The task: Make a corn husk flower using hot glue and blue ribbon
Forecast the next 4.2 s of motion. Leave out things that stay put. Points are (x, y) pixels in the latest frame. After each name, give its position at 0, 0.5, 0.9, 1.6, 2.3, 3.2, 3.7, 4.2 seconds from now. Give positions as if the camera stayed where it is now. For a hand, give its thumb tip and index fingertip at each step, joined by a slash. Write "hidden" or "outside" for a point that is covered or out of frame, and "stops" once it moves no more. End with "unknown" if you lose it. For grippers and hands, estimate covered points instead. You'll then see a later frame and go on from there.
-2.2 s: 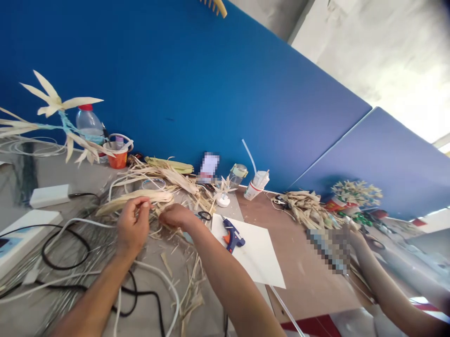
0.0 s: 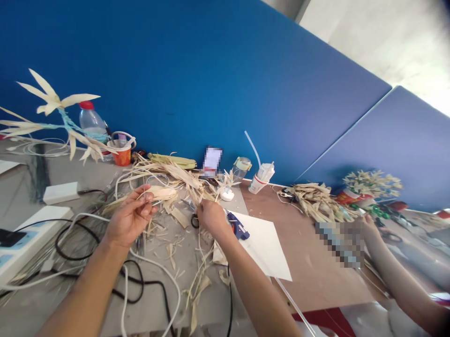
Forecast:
light blue ribbon roll: (195, 212) (194, 203) (200, 203) stops
small corn husk piece on thin wire: (152, 192) (174, 199) (180, 212) (174, 209) (174, 212) (193, 217) (192, 220) (168, 196)
left hand: (150, 201)/(151, 186) (170, 208)/(175, 198) (178, 220)/(183, 203) (174, 214)/(177, 208) (179, 210)/(173, 214) (190, 219)/(192, 215) (192, 223)/(191, 223) (167, 203)/(165, 201)
right hand: (199, 210)/(200, 211) (195, 209)/(192, 203) (184, 237)/(176, 235) (194, 234)/(189, 236) (192, 228)/(190, 232) (198, 213)/(199, 215) (195, 216)/(199, 222) (206, 214)/(201, 207)

